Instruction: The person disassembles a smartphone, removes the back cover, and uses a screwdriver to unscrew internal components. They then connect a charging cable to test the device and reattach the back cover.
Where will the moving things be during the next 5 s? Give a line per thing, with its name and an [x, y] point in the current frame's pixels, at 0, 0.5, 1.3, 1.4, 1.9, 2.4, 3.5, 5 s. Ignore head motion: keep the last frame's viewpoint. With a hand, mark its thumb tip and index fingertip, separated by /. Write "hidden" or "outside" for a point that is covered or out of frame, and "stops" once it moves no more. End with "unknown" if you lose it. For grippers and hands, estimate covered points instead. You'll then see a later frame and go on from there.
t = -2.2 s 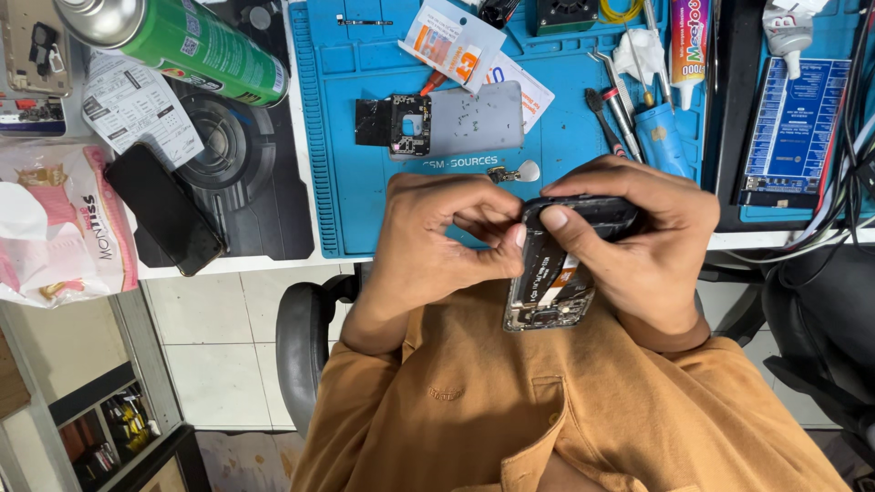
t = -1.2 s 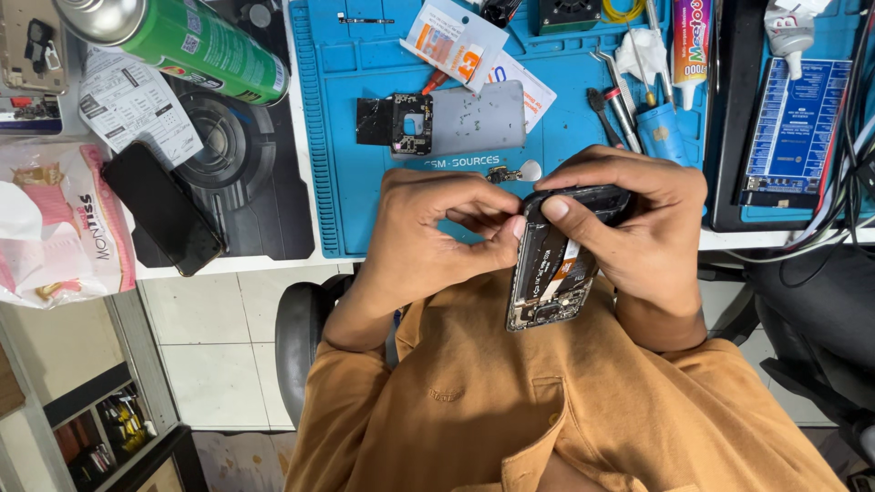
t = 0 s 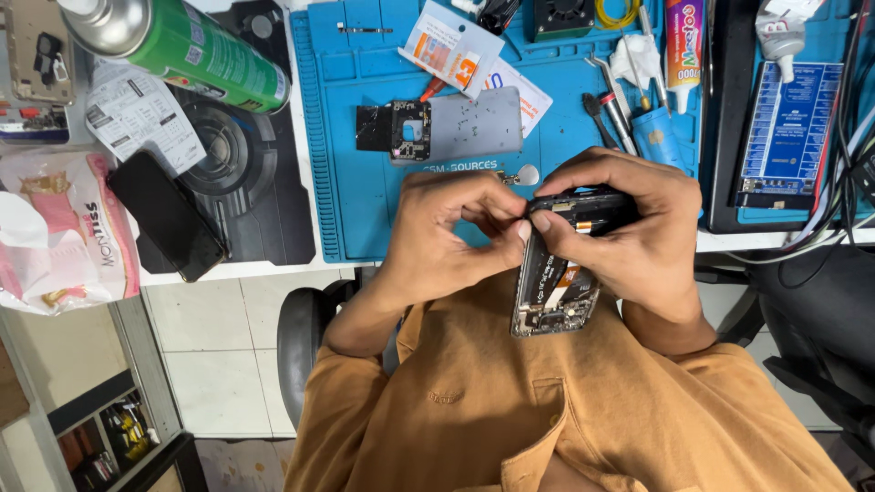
opened smartphone with exposed battery: [563, 265] [535, 244] [417, 208] [409, 200] [402, 207] [441, 217] [450, 213] [455, 215]
silver screwdriver with red cap: [619, 127] [619, 127] [619, 127] [619, 127] [542, 87] [487, 58] [451, 107] [467, 136]
left hand: [528, 228]/[514, 218] [517, 175]/[503, 175] [366, 157]/[409, 130] [349, 156]/[397, 123] [342, 162]/[388, 129] [399, 166]/[440, 138] [420, 165]/[445, 140] [444, 171]/[413, 137]
right hand: [539, 215]/[546, 187] [554, 176]/[555, 118] [627, 93]/[634, 82] [622, 118]/[631, 105] [637, 99]/[644, 93] [526, 63]/[543, 42] [500, 128]/[545, 99] [505, 149]/[554, 126]

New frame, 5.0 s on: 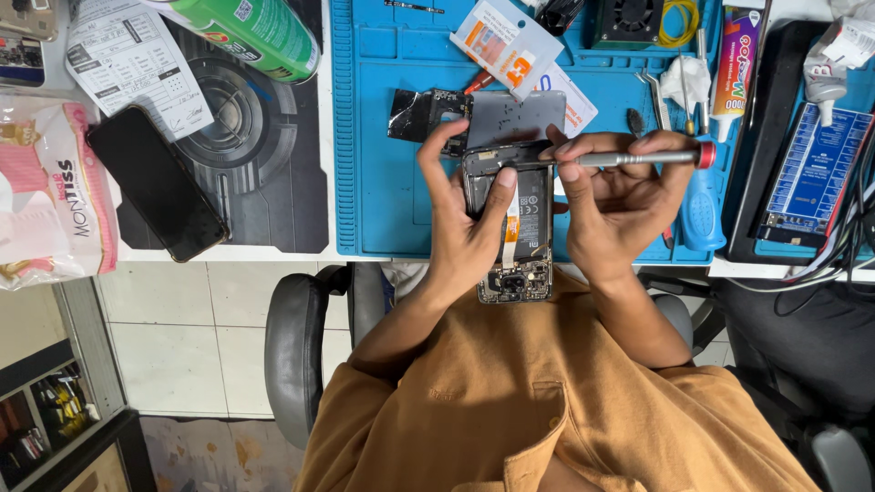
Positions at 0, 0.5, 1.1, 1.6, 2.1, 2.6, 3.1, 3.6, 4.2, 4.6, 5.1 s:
opened smartphone with exposed battery: [511, 221] [513, 221] [514, 220] [513, 218] [514, 217] [513, 219] [514, 219] [513, 216] [509, 214] [505, 215] [492, 230]
silver screwdriver with red cap: [622, 159] [606, 145] [615, 161] [607, 162] [609, 162] [602, 182] [602, 186] [576, 198] [576, 217] [552, 213] [525, 204]
left hand: [509, 174]/[476, 132] [519, 175]/[520, 165] [524, 177]/[518, 172] [528, 177]/[525, 163] [512, 166]/[503, 125] [518, 168]/[501, 149] [519, 170]/[503, 150] [519, 170]/[503, 153] [513, 168]/[497, 150] [508, 172]/[491, 154] [492, 181]/[477, 168]
right hand: [569, 160]/[631, 146] [563, 156]/[621, 134] [561, 168]/[636, 104] [562, 166]/[666, 117] [570, 154]/[678, 138] [558, 165]/[650, 174] [560, 167]/[654, 185] [565, 181]/[616, 194] [560, 230]/[609, 237] [548, 245]/[576, 241] [513, 223]/[552, 214]

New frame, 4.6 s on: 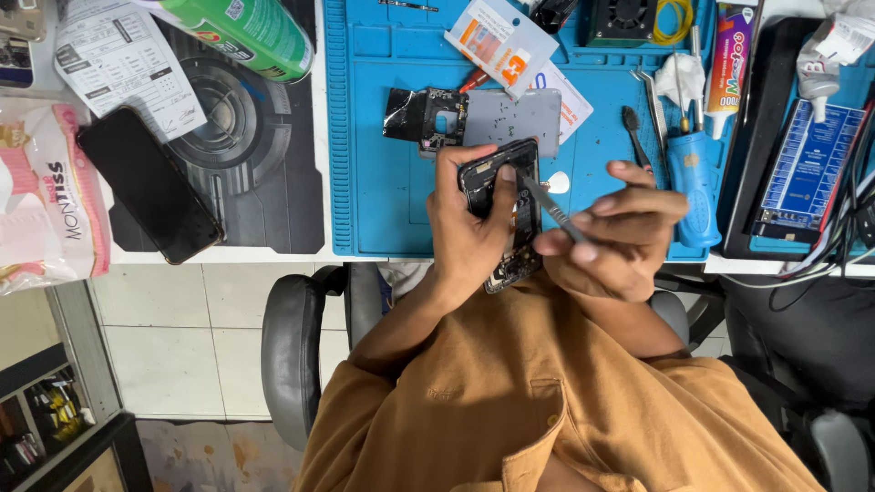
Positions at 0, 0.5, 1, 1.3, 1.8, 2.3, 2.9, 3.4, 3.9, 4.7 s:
opened smartphone with exposed battery: [505, 213] [492, 228] [494, 228] [494, 229] [496, 227] stops
silver screwdriver with red cap: [554, 212] [526, 203] [589, 139] [576, 100] [586, 116] [562, 150] [541, 166] [535, 165] [516, 178] [513, 174]
left hand: [509, 170]/[491, 151] [491, 179]/[477, 166] [496, 184]/[483, 163] [497, 180]/[487, 160] [495, 173]/[491, 145] [497, 173]/[498, 169] [505, 174]/[504, 169] [490, 182]/[456, 141] [484, 178]/[463, 141] [478, 183]/[482, 154]
right hand: [549, 244]/[578, 241] [513, 222]/[553, 213] [594, 134]/[595, 128] [593, 88]/[622, 63] [598, 109]/[638, 79] [576, 146]/[613, 115] [549, 166]/[564, 129] [538, 165]/[561, 133] [510, 200]/[538, 169] [512, 199]/[533, 160]

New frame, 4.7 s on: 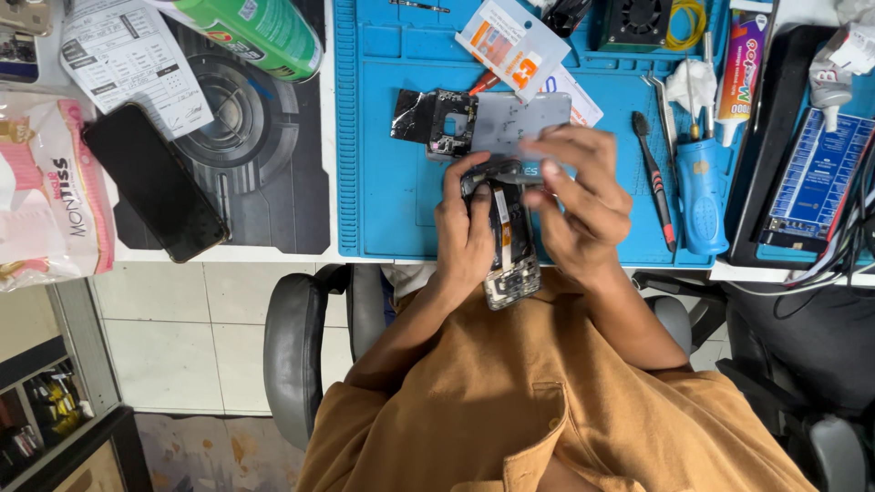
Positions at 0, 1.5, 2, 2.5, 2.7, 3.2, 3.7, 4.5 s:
opened smartphone with exposed battery: [503, 232] [505, 227] [504, 229] [505, 230] [506, 230] [508, 232] [514, 229] [524, 244]
silver screwdriver with red cap: [518, 178] [534, 152] [532, 156] [532, 158] [532, 159] [533, 149] [542, 158] [550, 173]
left hand: [480, 185]/[485, 156] [490, 184]/[476, 155] [485, 181]/[480, 158] [483, 181]/[479, 159] [483, 191]/[474, 158] [471, 181]/[487, 167] [477, 180]/[485, 159] [483, 184]/[502, 162]
right hand: [516, 203]/[538, 164] [552, 147]/[586, 101] [547, 151]/[579, 109] [550, 152]/[581, 110] [547, 154]/[578, 111] [550, 138]/[577, 90] [560, 149]/[596, 105] [560, 169]/[596, 135]

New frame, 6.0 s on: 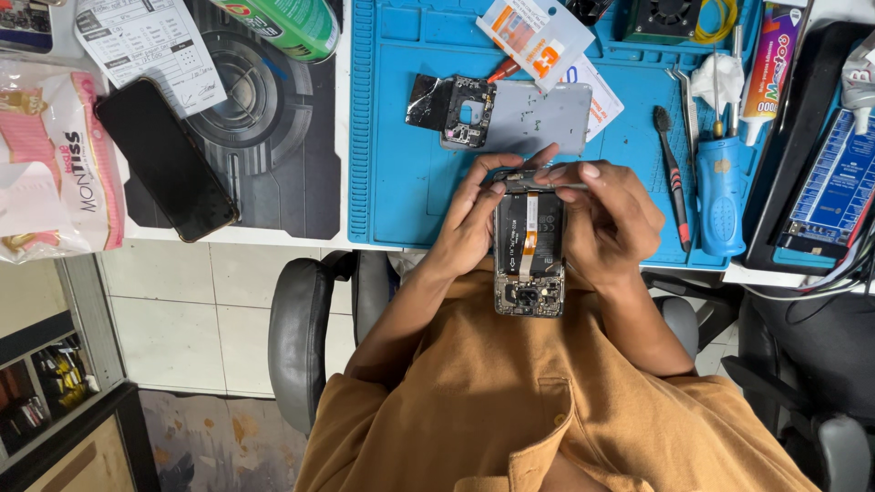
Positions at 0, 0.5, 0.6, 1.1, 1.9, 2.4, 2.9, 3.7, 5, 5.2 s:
opened smartphone with exposed battery: [529, 243] [525, 241] [546, 243] [618, 271] [580, 227] [537, 211] [457, 196] [462, 191] [507, 223] [507, 224]
silver screwdriver with red cap: [550, 186] [538, 206] [543, 201] [645, 218] [684, 200] [633, 193] [639, 92] [589, 105] [601, 145] [600, 143]
left hand: [501, 186]/[523, 165] [507, 190]/[520, 165] [525, 194]/[542, 167] [620, 227]/[641, 215] [557, 169]/[605, 112] [510, 164]/[545, 92] [403, 146]/[444, 89] [404, 141]/[448, 92] [505, 182]/[511, 137] [505, 183]/[512, 137]
right hand: [574, 178]/[585, 163] [524, 211]/[531, 201] [557, 207]/[556, 202] [672, 214]/[663, 200] [705, 225]/[788, 219] [635, 196]/[725, 205] [667, 82]/[737, 26] [605, 91]/[637, 51] [614, 137]/[705, 83] [611, 138]/[700, 82]

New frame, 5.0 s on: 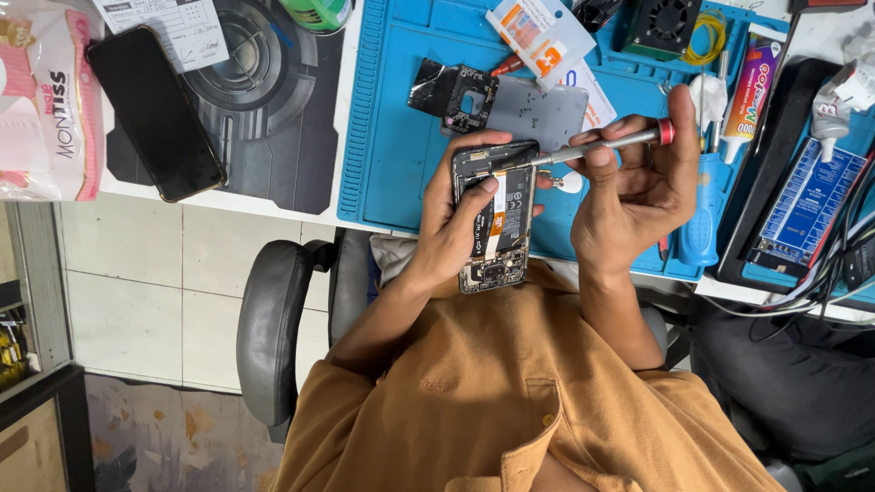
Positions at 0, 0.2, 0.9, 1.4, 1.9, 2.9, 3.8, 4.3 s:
silver screwdriver with red cap: [585, 150] [585, 149] [586, 159] [577, 181] [575, 184] [568, 201] stops
right hand: [597, 144]/[678, 102] [595, 145]/[674, 102] [598, 157]/[681, 113] [587, 182]/[676, 156] [585, 185]/[668, 162] [575, 198]/[641, 199] [568, 246]/[646, 221] [566, 249]/[620, 225]

